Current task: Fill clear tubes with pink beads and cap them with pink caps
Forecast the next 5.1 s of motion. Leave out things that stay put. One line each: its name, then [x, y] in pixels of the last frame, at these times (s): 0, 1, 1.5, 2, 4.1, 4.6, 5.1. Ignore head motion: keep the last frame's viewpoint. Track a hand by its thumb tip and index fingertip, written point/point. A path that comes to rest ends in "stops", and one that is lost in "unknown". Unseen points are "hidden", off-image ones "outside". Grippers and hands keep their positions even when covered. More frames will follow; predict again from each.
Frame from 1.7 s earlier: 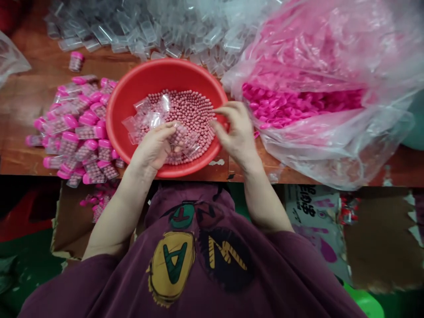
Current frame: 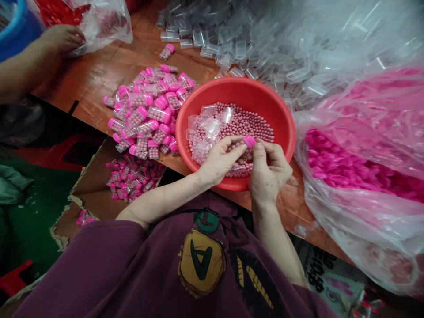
clear plastic tube: hidden hidden hidden hidden [256, 146] [254, 144] [238, 152]
right hand: [256, 143]/[251, 142] [234, 158]/[248, 141] [229, 154]/[241, 151] [246, 140]/[238, 138] [298, 162]/[286, 157] [285, 142]/[273, 131] [245, 154]/[248, 151]

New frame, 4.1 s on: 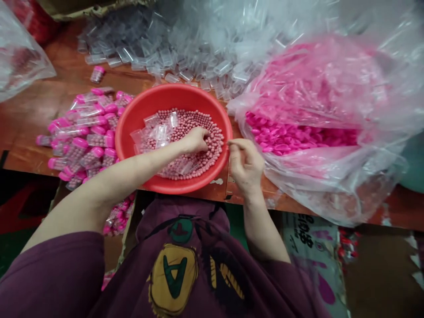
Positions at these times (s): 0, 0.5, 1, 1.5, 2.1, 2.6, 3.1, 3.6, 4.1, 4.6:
clear plastic tube: [206, 140] [190, 141] [180, 152] [183, 155] [186, 153] [186, 153] [186, 153] [186, 152] [192, 147] [189, 146]
pink cap: hidden hidden hidden hidden hidden [244, 148] [244, 147] [245, 151] [200, 140] [187, 136]
left hand: [212, 148]/[210, 143] [196, 145]/[198, 138] [178, 155]/[184, 151] [190, 143]/[187, 147] [189, 140]/[188, 146] [190, 147]/[191, 142] [189, 153]/[192, 141] [189, 154]/[190, 145] [192, 150]/[196, 140] [190, 139]/[191, 139]
right hand: [232, 145]/[225, 143] [212, 132]/[200, 124] [185, 152]/[189, 149] [239, 116]/[234, 116] [225, 143]/[224, 135] [249, 157]/[248, 148] [238, 148]/[244, 145] [242, 153]/[243, 148] [207, 138]/[207, 134] [191, 137]/[188, 134]

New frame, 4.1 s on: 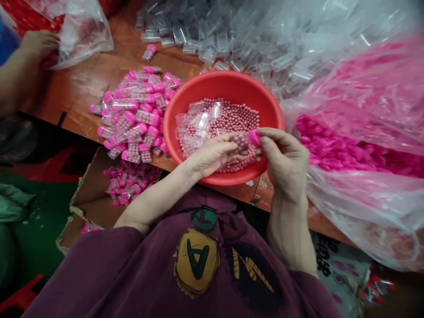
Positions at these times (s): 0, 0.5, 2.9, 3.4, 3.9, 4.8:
clear plastic tube: [242, 143] [238, 141] [180, 131] hidden hidden hidden
pink cap: [254, 138] [244, 130] [183, 118] hidden hidden hidden
left hand: [241, 146]/[248, 136] [240, 134]/[244, 135] [184, 123]/[185, 121] [156, 131]/[156, 123] unknown
right hand: [264, 137]/[262, 133] [248, 133]/[244, 129] [229, 134]/[241, 106] [221, 139]/[217, 131] [233, 145]/[234, 115] [283, 152]/[282, 148]

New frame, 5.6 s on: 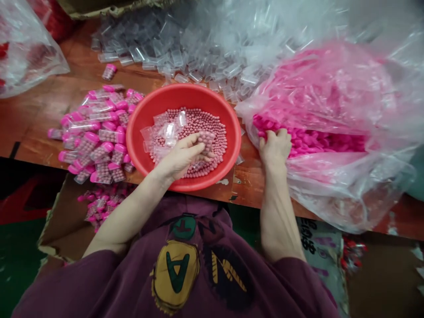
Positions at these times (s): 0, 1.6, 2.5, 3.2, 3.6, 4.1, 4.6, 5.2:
clear plastic tube: [205, 141] [195, 138] [197, 139] [198, 145] stops
pink cap: hidden [227, 131] [211, 136] [205, 136] [199, 132] stops
left hand: [210, 144]/[212, 139] [198, 144]/[200, 132] [197, 139]/[202, 131] [199, 143]/[204, 137] [201, 133]/[199, 132] [206, 132]/[200, 133] [206, 132]/[201, 133] [203, 135]/[204, 134]
right hand: [263, 138]/[264, 135] [229, 128]/[231, 129] [213, 132]/[208, 135] [208, 138]/[205, 135] [200, 133]/[201, 131] [201, 136]/[199, 136] [201, 135]/[200, 138] [200, 144]/[212, 126]

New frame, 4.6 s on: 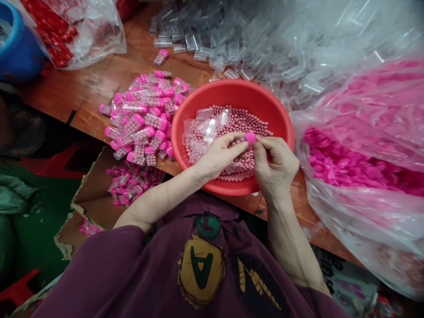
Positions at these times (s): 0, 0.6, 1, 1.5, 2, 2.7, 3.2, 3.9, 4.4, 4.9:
clear plastic tube: [242, 147] [241, 149] [241, 150] [244, 150] [242, 152] [164, 89] hidden hidden hidden hidden
pink cap: [250, 138] [251, 141] [250, 142] [252, 141] [250, 143] [169, 80] hidden hidden hidden hidden
clear plastic tube: hidden hidden hidden hidden hidden hidden hidden [245, 151] [243, 155] [238, 144]
left hand: [258, 139]/[251, 139] [254, 141]/[254, 140] [253, 143]/[252, 140] [257, 148]/[252, 143] [253, 145]/[252, 141] [168, 83]/[172, 69] [259, 148]/[266, 145] [245, 150]/[249, 142] [233, 157]/[248, 148] [233, 146]/[240, 142]
right hand: [256, 141]/[249, 143] [254, 151]/[268, 134] [268, 145]/[269, 139] [231, 160]/[249, 137] [233, 153]/[246, 137] [238, 147]/[238, 137] [279, 170]/[281, 160] [281, 169]/[284, 157] [246, 163]/[246, 145] [265, 160]/[264, 153]

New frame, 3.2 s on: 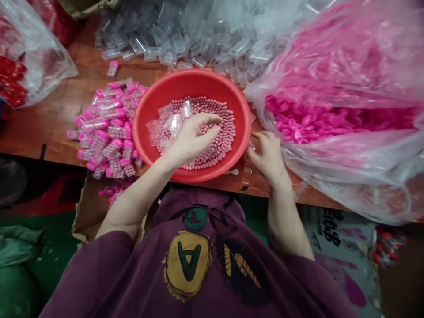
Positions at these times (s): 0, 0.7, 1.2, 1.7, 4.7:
clear plastic tube: hidden [209, 134] [207, 139] [204, 130] [198, 129]
left hand: [216, 128]/[222, 123] [208, 133]/[211, 125] [200, 143]/[211, 131] [200, 133]/[206, 128] [200, 141]/[207, 122]
right hand: [251, 144]/[251, 134] [243, 142]/[243, 130] [210, 145]/[205, 128] [224, 138]/[221, 131] [213, 123]/[219, 113]

